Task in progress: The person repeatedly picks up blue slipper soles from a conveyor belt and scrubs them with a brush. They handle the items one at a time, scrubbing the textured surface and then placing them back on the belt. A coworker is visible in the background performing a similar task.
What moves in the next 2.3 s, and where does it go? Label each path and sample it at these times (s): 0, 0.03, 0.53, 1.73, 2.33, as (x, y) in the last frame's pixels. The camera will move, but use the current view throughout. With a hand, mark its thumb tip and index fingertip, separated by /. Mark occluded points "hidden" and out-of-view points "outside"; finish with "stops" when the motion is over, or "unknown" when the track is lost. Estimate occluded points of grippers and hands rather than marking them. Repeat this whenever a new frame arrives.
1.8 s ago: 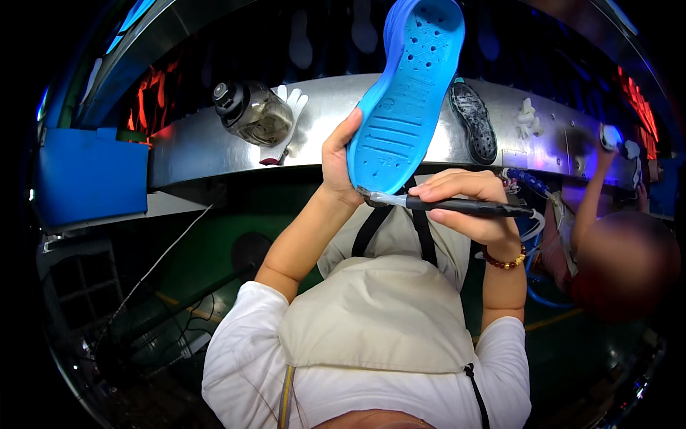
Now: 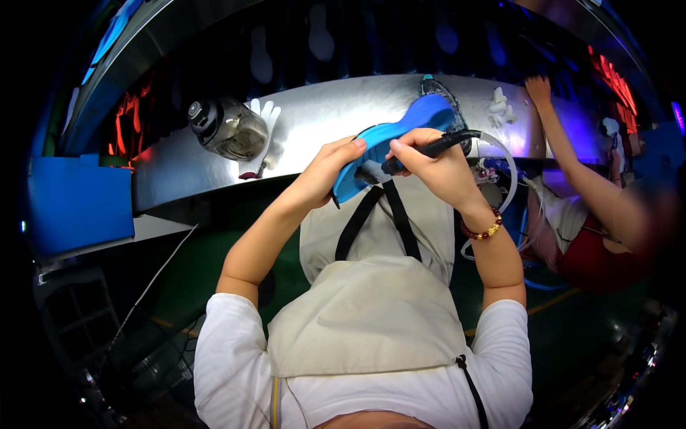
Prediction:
black-handled brush with hose: (420, 153) (420, 150) (420, 123) (484, 154) (478, 143)
right hand: (393, 148)/(392, 159) (392, 144)/(392, 157) (404, 113)/(407, 130) (495, 146)/(484, 145) (488, 136)/(479, 135)

